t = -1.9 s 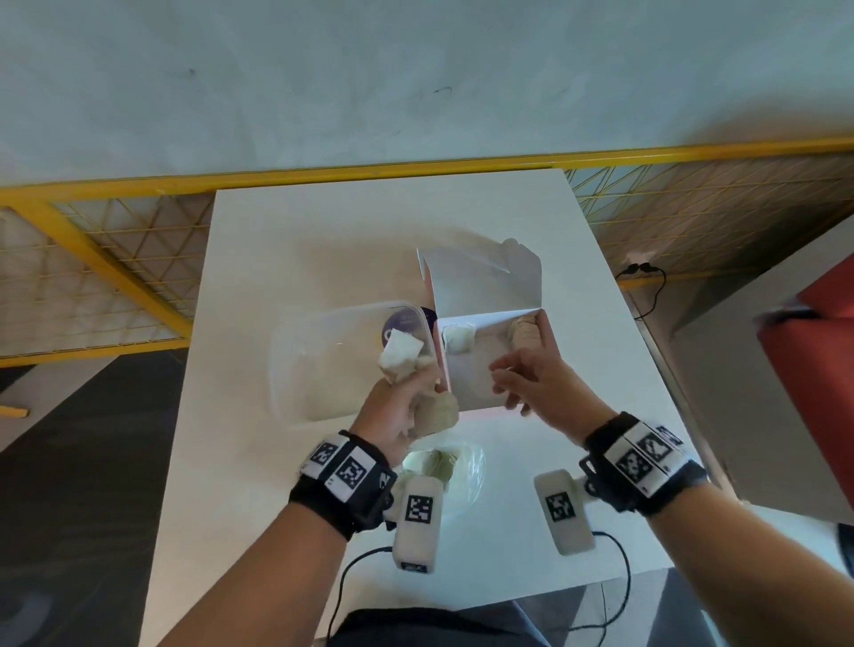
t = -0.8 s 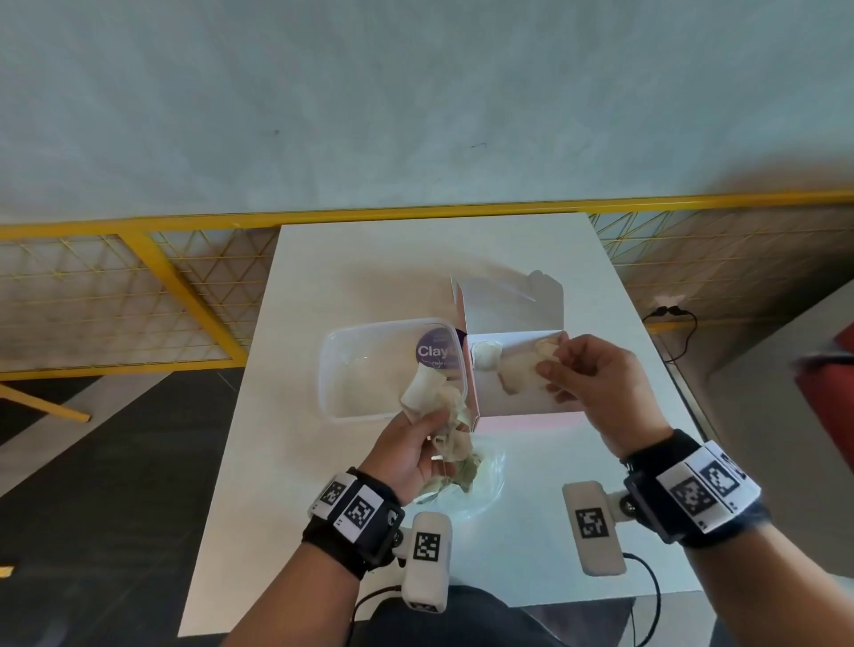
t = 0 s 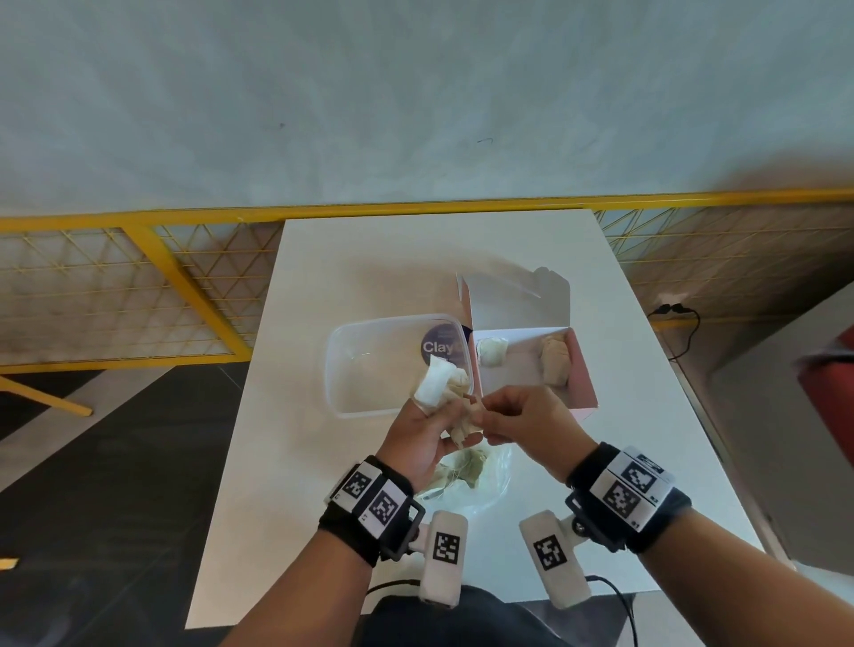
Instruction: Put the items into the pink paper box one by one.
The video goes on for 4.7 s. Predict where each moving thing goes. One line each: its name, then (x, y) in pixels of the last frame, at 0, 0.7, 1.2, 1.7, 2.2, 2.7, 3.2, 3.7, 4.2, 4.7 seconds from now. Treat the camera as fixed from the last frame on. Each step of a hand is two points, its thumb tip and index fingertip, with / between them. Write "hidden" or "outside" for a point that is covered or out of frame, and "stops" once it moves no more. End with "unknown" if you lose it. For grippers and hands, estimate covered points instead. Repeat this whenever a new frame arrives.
bunch of tea bags: (442, 391) (423, 387) (448, 403) (406, 401) (400, 365) (453, 412) (447, 411) (451, 416) (449, 412) (439, 392)
beige tea bag: (466, 418) (516, 390) (462, 439) (479, 416) (486, 441) (492, 439) (487, 429) stops
left hand: (460, 403)/(471, 392) (452, 406)/(457, 405) (466, 426)/(480, 413) (420, 416)/(426, 418) (429, 363)/(415, 350) (480, 424)/(477, 418) (476, 418)/(474, 418) (476, 425)/(480, 421) (479, 411)/(477, 427) (448, 406)/(457, 398)
right hand: (472, 412)/(474, 416) (519, 394)/(525, 397) (475, 430)/(476, 418) (492, 408)/(492, 395) (496, 427)/(494, 417) (491, 425)/(493, 417) (494, 416)/(497, 407) (489, 420)/(491, 411) stops

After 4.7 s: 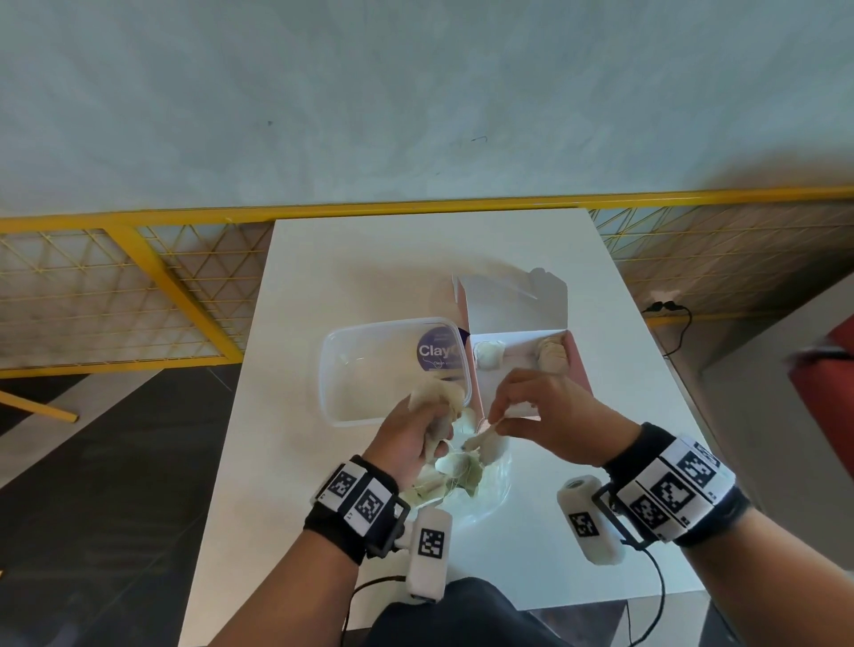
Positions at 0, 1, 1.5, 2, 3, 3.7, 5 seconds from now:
bunch of tea bags: (438, 403) (463, 426) (444, 403) (457, 402) (454, 425) hidden hidden
beige tea bag: (490, 444) (489, 435) (521, 441) (487, 431) (490, 407) (516, 405) (556, 372)
left hand: (447, 417)/(456, 408) (481, 449)/(484, 439) (447, 406)/(463, 396) (463, 407)/(473, 396) (459, 426)/(474, 406) (503, 393)/(504, 369) (492, 418)/(489, 405)
right hand: (494, 427)/(491, 424) (488, 405)/(488, 405) (525, 418)/(523, 413) (493, 407)/(493, 405) (507, 387)/(501, 386) (514, 384)/(511, 381) (559, 351)/(566, 358)

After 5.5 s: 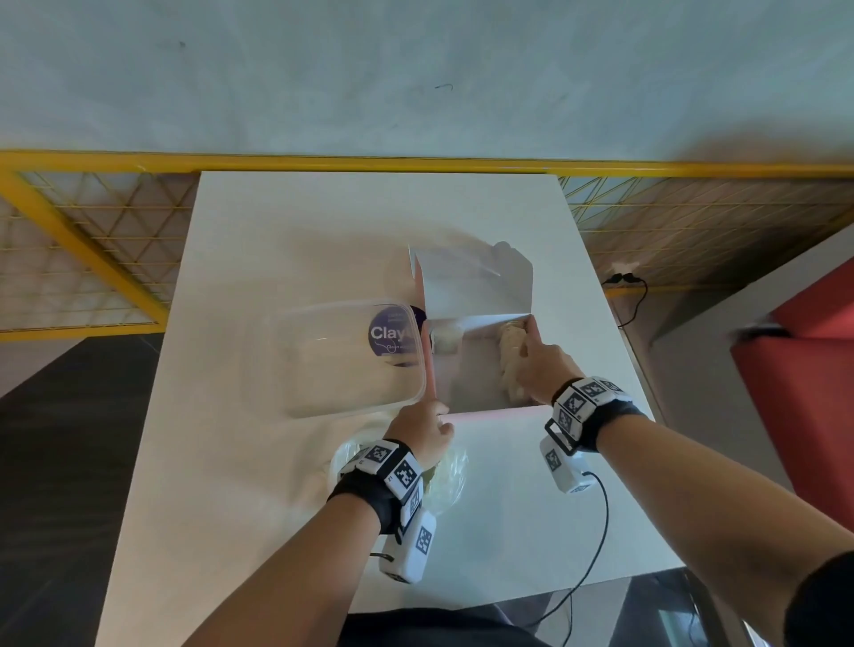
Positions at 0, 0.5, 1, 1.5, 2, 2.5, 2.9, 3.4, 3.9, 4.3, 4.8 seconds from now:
bunch of tea bags: hidden hidden (421, 423) (423, 400) (397, 398) (404, 423) (393, 429) (393, 454) (314, 477) (343, 480) (349, 483)
beige tea bag: hidden hidden hidden hidden (454, 420) (464, 424) (453, 446) (414, 439) hidden hidden hidden
left hand: (448, 418)/(445, 403) (449, 419)/(444, 403) (430, 379)/(438, 386) (432, 412)/(431, 390) (422, 410)/(417, 395) (423, 422)/(428, 406) (403, 426)/(403, 423) (403, 467)/(415, 460) (322, 472)/(289, 496) (355, 484)/(342, 491) (362, 478)/(334, 499)
right hand: (524, 359)/(522, 342) (495, 384)/(493, 389) (532, 346)/(519, 340) (432, 455)/(446, 423) (477, 415)/(473, 420) (485, 413)/(470, 425) (468, 428)/(458, 442) (420, 430)/(414, 429) (403, 498)/(382, 478) (375, 508)/(377, 505) (383, 506)/(369, 450)

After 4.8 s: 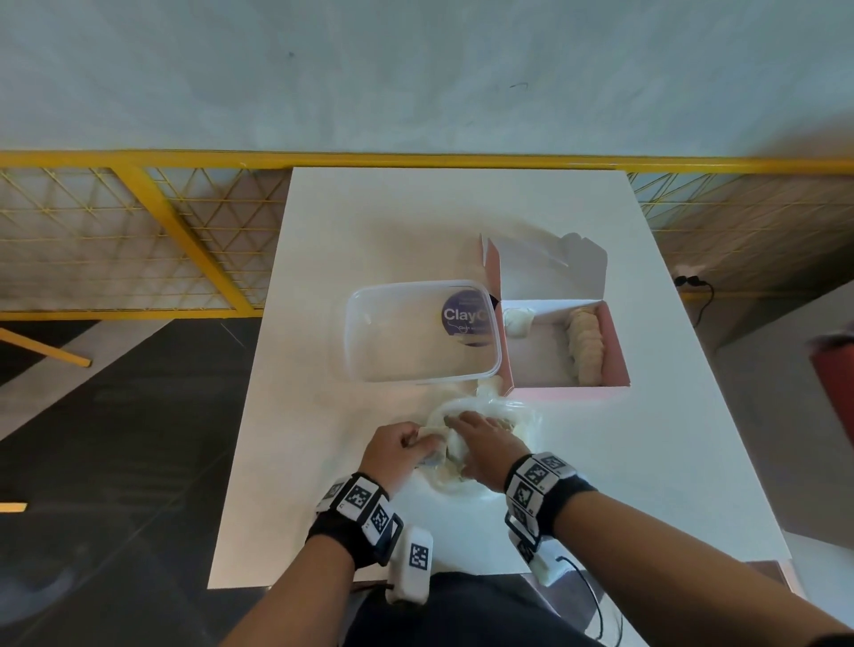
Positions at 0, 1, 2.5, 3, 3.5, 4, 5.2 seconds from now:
bunch of tea bags: (431, 442) (425, 429) (468, 378) (474, 379) (468, 375) (457, 368) (446, 394)
beige tea bag: hidden hidden hidden hidden hidden (548, 428) (578, 359)
left hand: (443, 438)/(418, 454) (422, 427)/(406, 442) (493, 376)/(493, 354) (479, 369)/(487, 361) (475, 361)/(485, 348) (465, 351)/(475, 337) (454, 379)/(464, 362)
right hand: (459, 468)/(445, 416) (492, 428)/(496, 427) (469, 385)/(467, 341) (522, 419)/(497, 365) (471, 435)/(469, 418) (545, 425)/(565, 441) (576, 362)/(569, 370)

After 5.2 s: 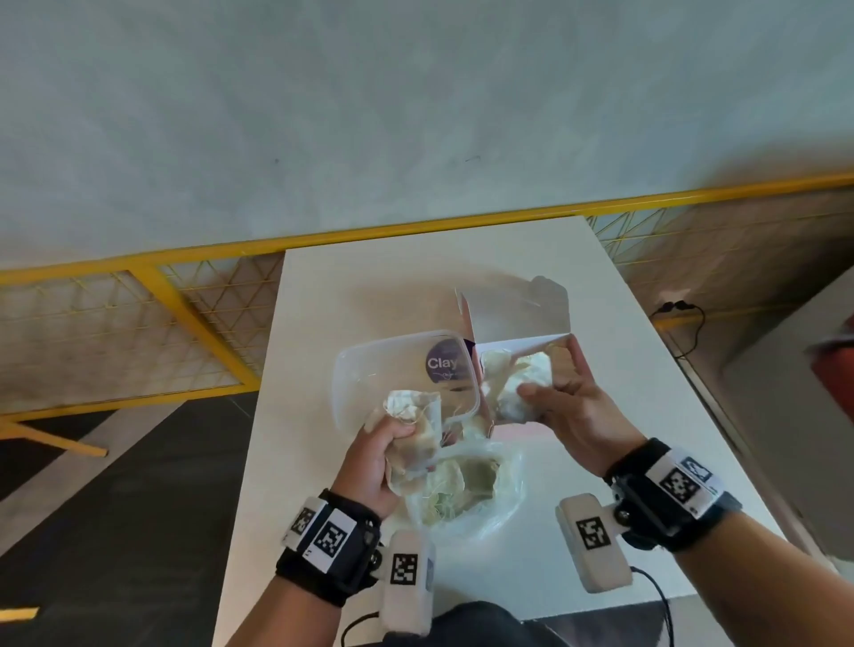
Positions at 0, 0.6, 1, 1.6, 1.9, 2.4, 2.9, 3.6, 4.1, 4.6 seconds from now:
bunch of tea bags: (412, 434) (449, 436) (414, 435) (450, 429) (463, 450) (468, 438) (464, 439) (457, 436) (464, 432) (452, 428)
beige tea bag: (522, 387) (504, 404) (539, 400) (485, 425) (479, 419) (488, 409) (512, 393) (503, 417) (501, 424) (550, 377)
left hand: (417, 419)/(427, 403) (453, 431)/(462, 430) (415, 422)/(424, 420) (463, 419)/(476, 399) (461, 401)/(490, 412) (471, 417)/(473, 417) (467, 417)/(471, 419) (466, 413)/(471, 421) (479, 424)/(481, 426) (459, 417)/(460, 417)
right hand: (522, 390)/(514, 397) (500, 404)/(487, 408) (538, 398)/(530, 409) (484, 427)/(483, 404) (478, 426)/(479, 397) (494, 403)/(489, 383) (512, 373)/(514, 380) (496, 392)/(504, 395) (482, 405)/(478, 399) (538, 362)/(543, 367)

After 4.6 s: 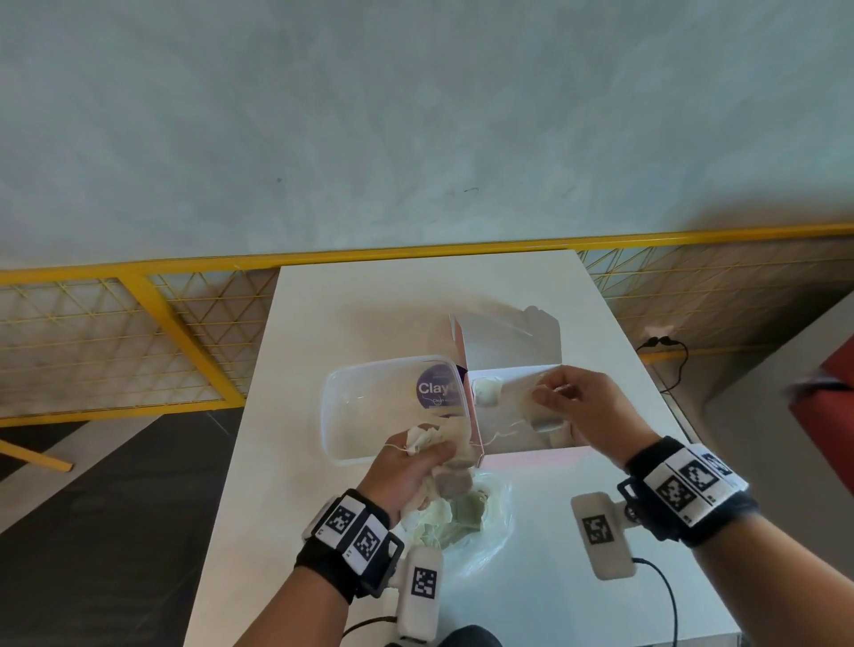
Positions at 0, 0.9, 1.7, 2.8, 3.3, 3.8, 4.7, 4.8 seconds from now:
bunch of tea bags: (444, 456) (455, 469) (458, 475) (454, 474) stops
beige tea bag: (544, 408) (487, 455) (490, 454) (496, 448) (485, 454) (482, 462) (522, 412) (528, 412)
left hand: (452, 445)/(453, 445) (472, 457)/(471, 451) (462, 449)/(468, 456) (462, 458)/(468, 466) (463, 469)/(463, 460) (465, 458)/(468, 454) (450, 452)/(465, 461) (449, 449)/(457, 457)
right hand: (533, 393)/(538, 398) (477, 435)/(470, 428) (482, 438)/(473, 426) (495, 425)/(499, 427) (481, 436)/(494, 439) (483, 448)/(495, 448) (537, 410)/(540, 411) (538, 412)/(544, 417)

